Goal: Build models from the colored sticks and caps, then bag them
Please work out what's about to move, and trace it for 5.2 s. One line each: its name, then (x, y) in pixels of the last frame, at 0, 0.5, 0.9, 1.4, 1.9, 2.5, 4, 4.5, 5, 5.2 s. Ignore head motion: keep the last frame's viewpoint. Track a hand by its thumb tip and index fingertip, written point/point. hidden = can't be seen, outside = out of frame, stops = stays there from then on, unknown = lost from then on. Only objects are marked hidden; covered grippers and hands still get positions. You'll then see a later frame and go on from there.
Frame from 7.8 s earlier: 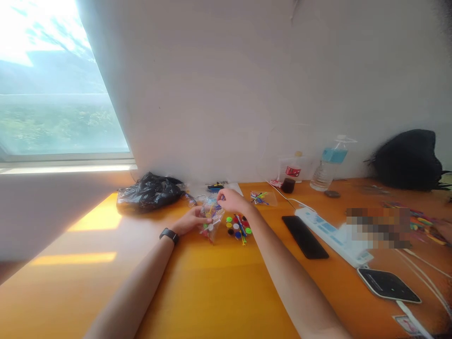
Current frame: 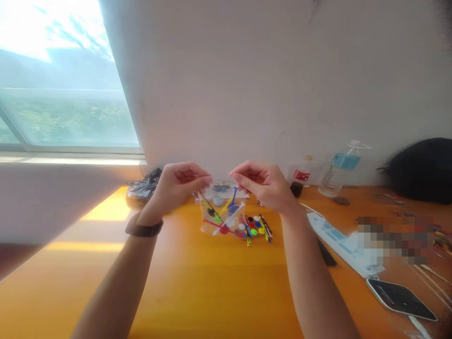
clear plastic bag of colored models: (222, 211) (220, 202) (219, 213) (222, 199) (220, 193) (220, 206) (266, 197) stops
blue stick-and-cap model: (232, 206) (230, 200) (229, 206) (234, 194) (227, 192) (232, 198) hidden hidden hidden hidden
left hand: (211, 180)/(207, 181) (214, 180)/(212, 175) (213, 180)/(211, 181) (206, 176)/(209, 174) (217, 181)/(220, 175) (215, 179)/(214, 181) unknown
right hand: (235, 176)/(232, 178) (237, 175)/(234, 175) (228, 178)/(228, 186) (240, 172)/(237, 174) (223, 177)/(219, 177) (229, 182)/(227, 190) (271, 185)/(271, 190) (259, 196)/(255, 196) (251, 204)/(247, 202) (247, 214)/(244, 211)

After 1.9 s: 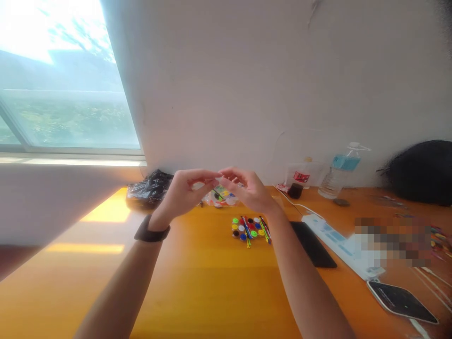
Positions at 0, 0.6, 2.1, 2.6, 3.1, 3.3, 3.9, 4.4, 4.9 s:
clear plastic bag of colored models: (220, 194) (220, 207) (265, 198) stops
right hand: (223, 179)/(219, 178) (229, 184)/(227, 191) (270, 186)/(270, 191) (258, 197)/(255, 197) (250, 205)/(247, 203) (247, 216)/(244, 213) (243, 224)/(240, 221) (242, 214)/(239, 212) (238, 220)/(241, 219)

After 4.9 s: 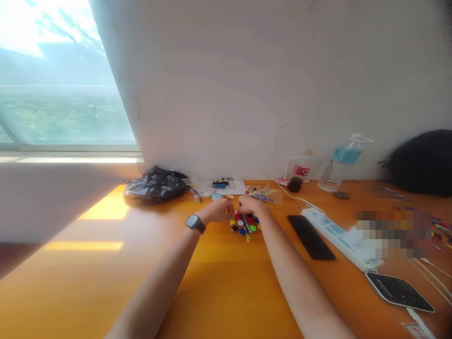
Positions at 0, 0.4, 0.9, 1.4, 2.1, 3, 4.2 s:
black plastic stick: hidden hidden hidden (244, 220) (237, 196) (229, 199) (234, 186)
black round cap: (235, 228) (235, 228) (234, 225) (232, 216) (229, 201) (232, 196) (233, 191)
blue plastic stick: (246, 223) (246, 223) (246, 223) (246, 223) hidden (228, 256) (228, 256)
left hand: (232, 218)/(233, 216) (233, 233)/(237, 225) (234, 229)/(234, 226) (235, 225)/(232, 221) (232, 207)/(232, 202) (231, 196)/(232, 193) (234, 190)/(233, 189)
right hand: (237, 215)/(241, 214) (239, 215)/(242, 215) (238, 216)/(241, 215) (237, 214)/(242, 215) (236, 185)/(237, 183) (233, 188)/(233, 184) (239, 182)/(238, 179)

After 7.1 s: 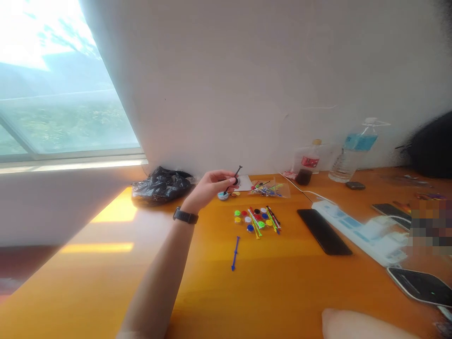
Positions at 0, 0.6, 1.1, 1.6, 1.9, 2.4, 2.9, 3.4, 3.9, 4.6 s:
black plastic stick: (234, 180) (237, 182) (239, 179) (240, 177) (239, 177) (229, 171) (218, 167) (210, 167) (210, 171) (213, 226)
black round cap: (235, 181) (238, 182) (237, 179) (239, 177) (237, 177) (228, 170) (218, 167) (210, 167) (210, 171) (212, 226)
left hand: (234, 180)/(234, 176) (241, 184)/(241, 179) (245, 186)/(246, 177) (246, 182)/(248, 176) (245, 181)/(245, 176) (225, 169)/(228, 166) (214, 166)/(217, 164) (208, 167)/(211, 162) (208, 170)/(212, 165) (213, 224)/(216, 223)

